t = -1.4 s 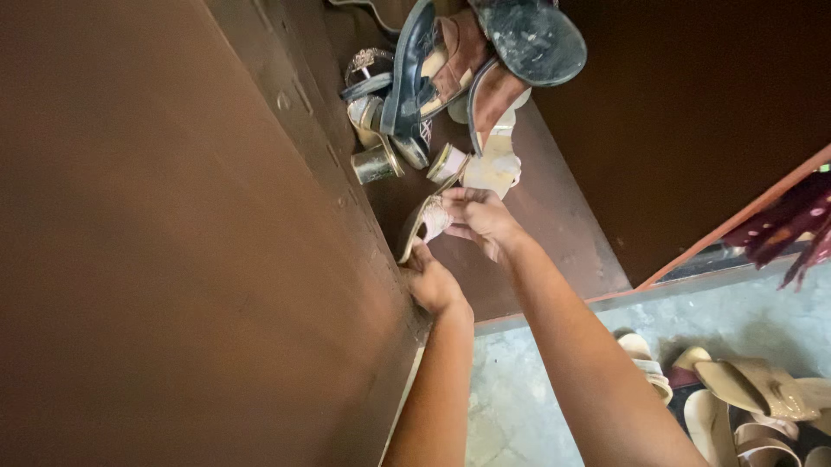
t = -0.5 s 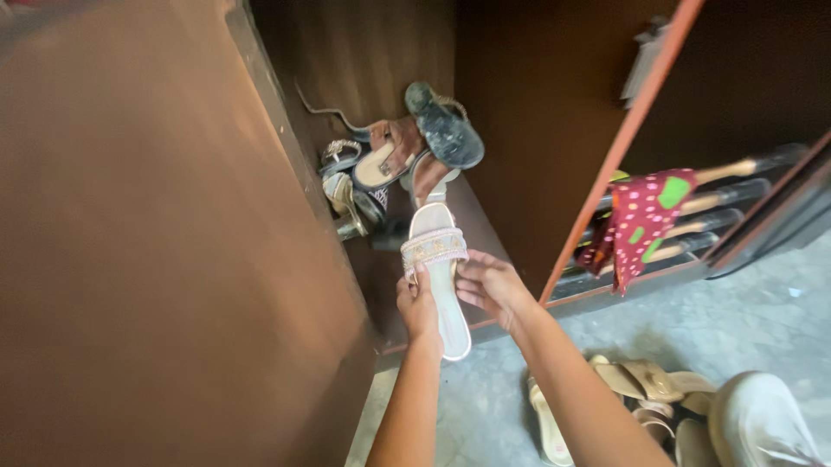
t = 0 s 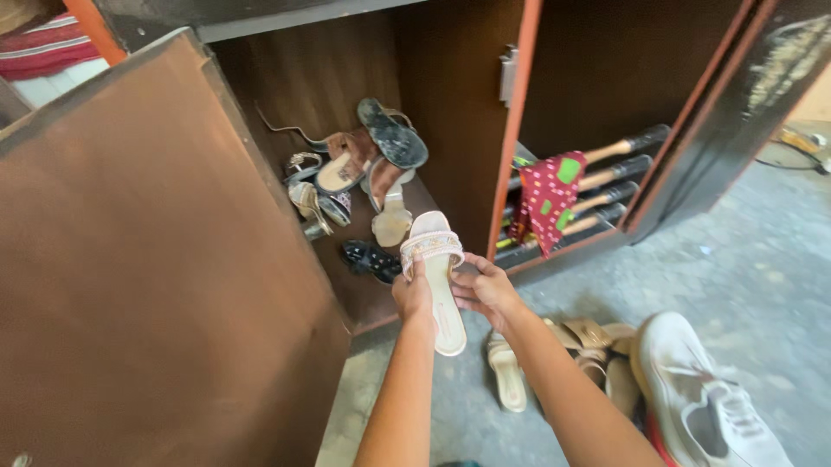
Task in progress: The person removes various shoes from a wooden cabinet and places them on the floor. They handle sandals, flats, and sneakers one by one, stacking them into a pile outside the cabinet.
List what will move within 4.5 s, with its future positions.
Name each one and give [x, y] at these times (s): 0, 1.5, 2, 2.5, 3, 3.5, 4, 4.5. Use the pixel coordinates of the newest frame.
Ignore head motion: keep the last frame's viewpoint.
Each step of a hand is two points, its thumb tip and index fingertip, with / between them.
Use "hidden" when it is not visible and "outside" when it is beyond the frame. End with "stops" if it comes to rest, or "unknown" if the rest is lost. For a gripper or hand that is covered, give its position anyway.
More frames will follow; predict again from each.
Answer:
pink flat slide sandal: [438, 282] [610, 338] [606, 353] [593, 360] [584, 369] stops
left hand: [416, 256]/[424, 265] [602, 339]/[605, 332] [595, 361]/[603, 349] [585, 373]/[594, 362] [588, 375]/[588, 369] [590, 379]/[583, 373] [575, 357]/[563, 346] [517, 308]/[501, 295]
right hand: [454, 275]/[456, 258] [630, 342]/[635, 328] [621, 354]/[629, 345] [603, 361]/[613, 355] [599, 371]/[605, 364] [598, 363]/[601, 355] [589, 340]/[588, 332] [554, 309]/[551, 297]

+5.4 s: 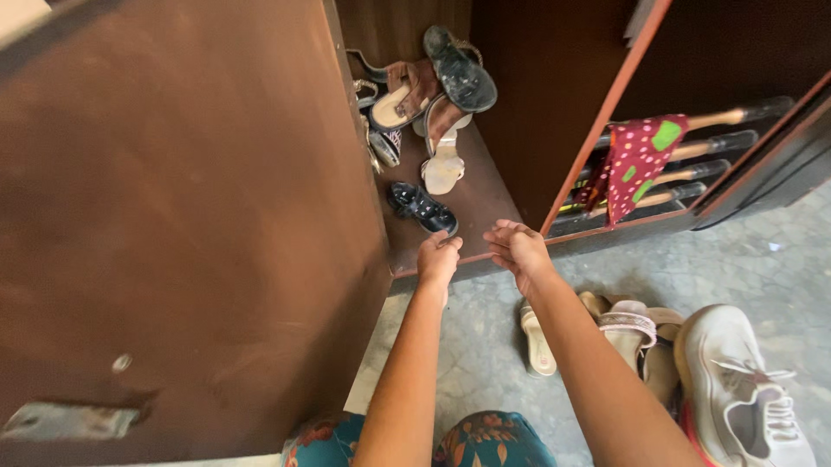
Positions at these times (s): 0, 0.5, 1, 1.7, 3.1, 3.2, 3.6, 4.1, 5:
small black strap shoe: [422, 209] [422, 209] [417, 208] [428, 223] [503, 245] [512, 244] [561, 241] [592, 283] [577, 322]
left hand: [461, 238]/[449, 232] [439, 236]/[430, 232] [426, 227]/[426, 224] [426, 226]/[420, 238] [502, 250]/[491, 267] [510, 251]/[505, 263] [561, 248]/[548, 262] [597, 284]/[587, 296] [577, 326]/[573, 326]
right hand: [501, 232]/[498, 222] [465, 223]/[461, 218] [450, 209]/[453, 208] [438, 218]/[448, 238] [528, 251]/[526, 274] [538, 253]/[536, 278] [594, 254]/[588, 279] [624, 289]/[614, 312] [599, 328]/[591, 342]

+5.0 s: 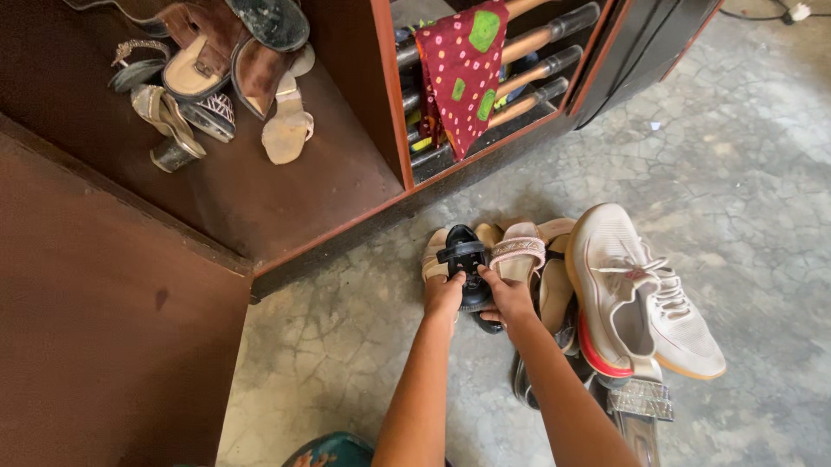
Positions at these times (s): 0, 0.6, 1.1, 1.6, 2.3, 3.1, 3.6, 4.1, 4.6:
left hand: [463, 271]/[462, 271] [465, 275]/[458, 275] [465, 273]/[448, 266] [445, 243]/[427, 232] [345, 229]/[338, 219] [274, 218]/[274, 216] [266, 191]/[264, 191] [269, 166]/[259, 169] [280, 166]/[261, 165]
right hand: [482, 268]/[481, 283] [483, 262]/[480, 276] [495, 264]/[497, 269] [477, 243]/[472, 244] [384, 230]/[376, 227] [326, 199]/[324, 195] [310, 174]/[312, 173] [307, 143]/[313, 157] [294, 137]/[304, 142]

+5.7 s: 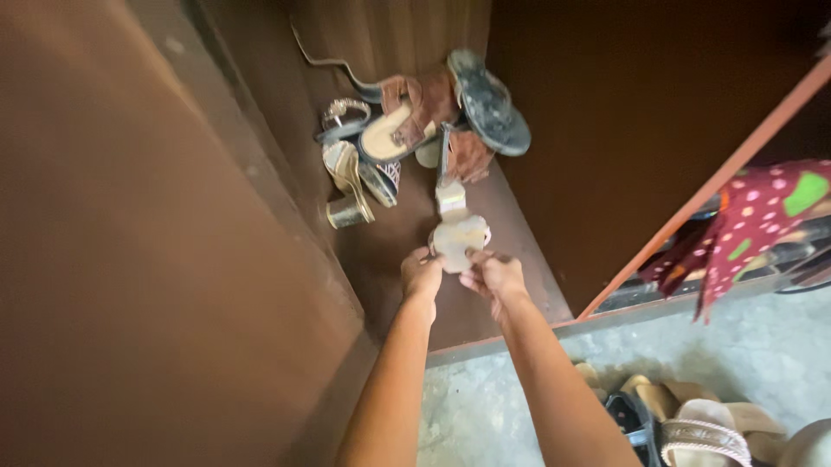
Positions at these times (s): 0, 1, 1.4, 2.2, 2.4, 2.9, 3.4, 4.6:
pink sandal with gold heel: [457, 233] [498, 313] [554, 356] [706, 431] [736, 463] outside outside [761, 459]
left hand: [444, 255]/[444, 247] [512, 359]/[493, 311] [577, 379]/[542, 359] [795, 445]/[723, 420] [818, 454]/[742, 421] outside/[770, 466] outside/[720, 449] [673, 429]/[653, 406]
right hand: [470, 252]/[469, 255] [542, 296]/[538, 305] [651, 322]/[631, 329] outside outside outside outside outside/[736, 448]

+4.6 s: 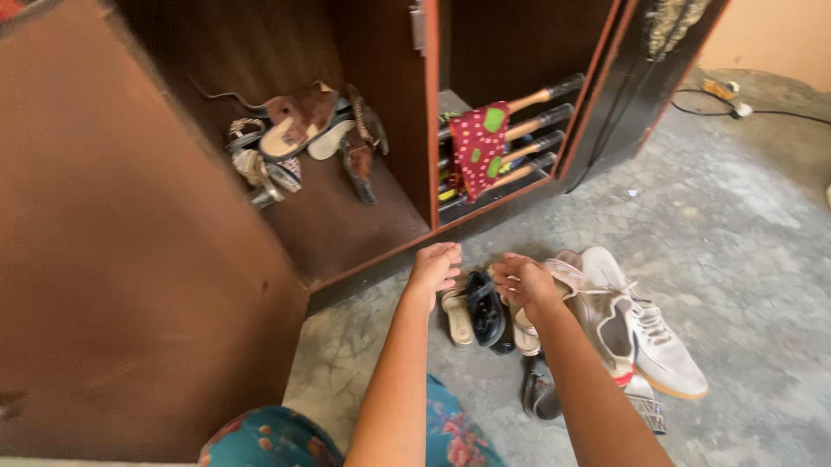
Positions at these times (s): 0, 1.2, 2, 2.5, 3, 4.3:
brown leather sandal: [358, 165] [358, 165] [358, 165] [358, 165] [343, 165] [354, 203]
left hand: [457, 248]/[456, 247] [319, 233]/[331, 242] [322, 203]/[329, 212] [332, 191]/[340, 202] [352, 176]/[343, 186] [352, 227]/[353, 236]
right hand: [512, 260]/[504, 255] [372, 219]/[374, 221] [374, 202]/[375, 204] [372, 183]/[372, 189] [357, 190]/[358, 194] [372, 216]/[371, 217]

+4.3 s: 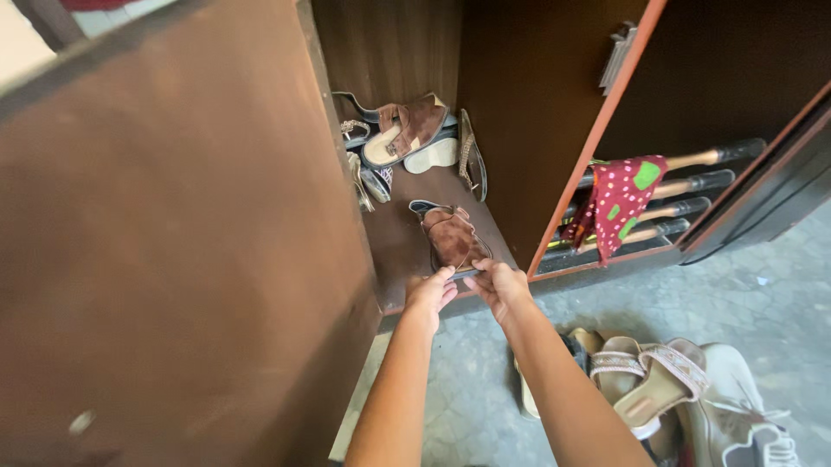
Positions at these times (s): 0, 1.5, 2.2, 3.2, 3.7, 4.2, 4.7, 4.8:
brown leather sandal: [452, 239] [593, 300] [782, 391] outside outside outside stops
left hand: [452, 268]/[448, 276] [522, 332]/[520, 330] [693, 395]/[687, 393] outside outside [779, 458]/[767, 444] [692, 376]/[686, 364] [668, 360]/[660, 351]
right hand: [480, 263]/[478, 264] [614, 292]/[599, 294] [774, 398]/[757, 390] outside outside outside/[789, 463] [758, 390]/[725, 381] [740, 368]/[709, 363]

